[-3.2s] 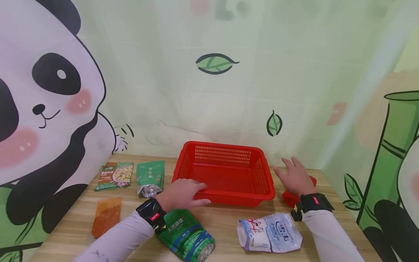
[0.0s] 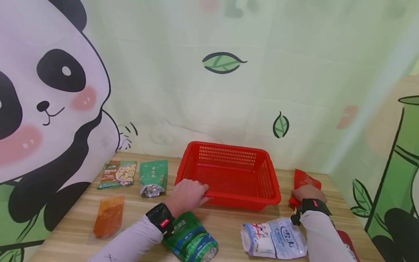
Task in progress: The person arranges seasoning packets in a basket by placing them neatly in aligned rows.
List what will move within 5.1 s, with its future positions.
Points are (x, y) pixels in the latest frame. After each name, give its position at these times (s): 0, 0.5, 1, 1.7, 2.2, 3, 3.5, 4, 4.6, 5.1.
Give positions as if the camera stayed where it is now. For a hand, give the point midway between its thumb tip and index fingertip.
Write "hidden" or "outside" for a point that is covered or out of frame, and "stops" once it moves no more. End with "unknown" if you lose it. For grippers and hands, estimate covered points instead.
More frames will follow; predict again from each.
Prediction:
red dried chili packet: (304, 189) (305, 189) (303, 188) (300, 185) (293, 181) (281, 178) (268, 177) (258, 181) (248, 182) (245, 180)
left hand: (204, 193) (204, 193) (204, 192) (204, 192) (204, 192) (204, 192) (204, 193) (204, 193) (213, 191) (228, 176)
right hand: (290, 191) (290, 190) (291, 191) (289, 189) (284, 185) (273, 184) (263, 183) (253, 186) (245, 186) (242, 185)

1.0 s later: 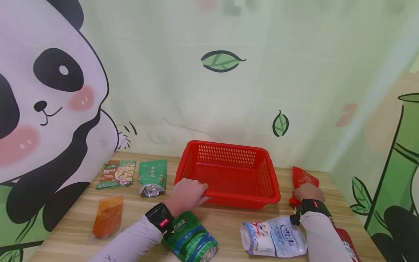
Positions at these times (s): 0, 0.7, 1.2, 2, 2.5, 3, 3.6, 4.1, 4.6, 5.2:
red dried chili packet: (303, 187) (300, 184) (293, 180) (281, 177) (268, 175) (258, 180) (248, 181) (245, 179) (239, 180) (232, 182)
left hand: (203, 192) (204, 192) (203, 192) (203, 192) (204, 192) (204, 192) (212, 190) (228, 175) (235, 176) (232, 174)
right hand: (291, 190) (289, 188) (284, 184) (273, 182) (262, 182) (253, 185) (245, 185) (241, 184) (236, 186) (232, 189)

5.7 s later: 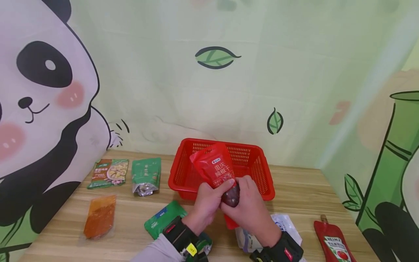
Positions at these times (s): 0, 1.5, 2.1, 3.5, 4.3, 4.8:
red dried chili packet: (223, 181) (233, 205) (232, 207) (259, 155) (257, 155) (254, 159)
left hand: (224, 172) (236, 193) (235, 195) (202, 187) (197, 190) (198, 189)
right hand: (222, 189) (232, 171) (231, 170) (268, 134) (261, 138) (255, 142)

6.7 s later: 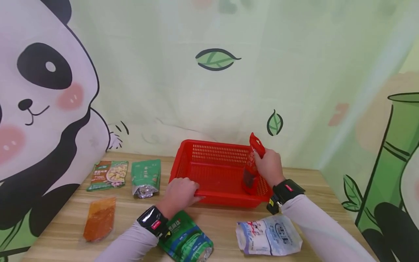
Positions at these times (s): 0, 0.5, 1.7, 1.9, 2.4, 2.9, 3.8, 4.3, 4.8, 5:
right hand: (249, 153) (247, 157) (247, 156) (247, 156) (248, 156) (247, 157) (251, 155) (256, 161) (241, 180) (237, 188)

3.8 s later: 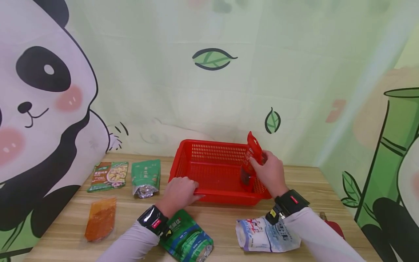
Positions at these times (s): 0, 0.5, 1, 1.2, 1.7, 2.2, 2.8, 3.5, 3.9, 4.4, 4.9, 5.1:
right hand: (249, 153) (254, 159) (240, 178) (236, 186) (236, 189) (237, 188) (236, 196) (244, 225) stops

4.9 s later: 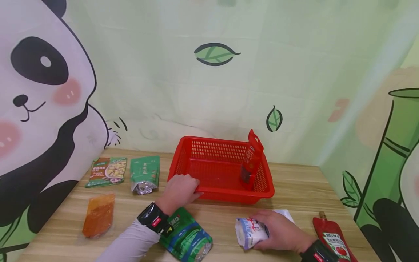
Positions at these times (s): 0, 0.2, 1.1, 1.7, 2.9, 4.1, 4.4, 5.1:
white and blue salt packet: (266, 229) (267, 228) (272, 221) (270, 207) (253, 196) (234, 176) (233, 176) (237, 181)
left hand: (197, 188) (197, 188) (199, 189) (219, 196) (232, 198) (223, 184) (221, 184) (224, 188)
right hand: (244, 224) (245, 225) (250, 219) (248, 207) (232, 204) (236, 181) (250, 170) (235, 166)

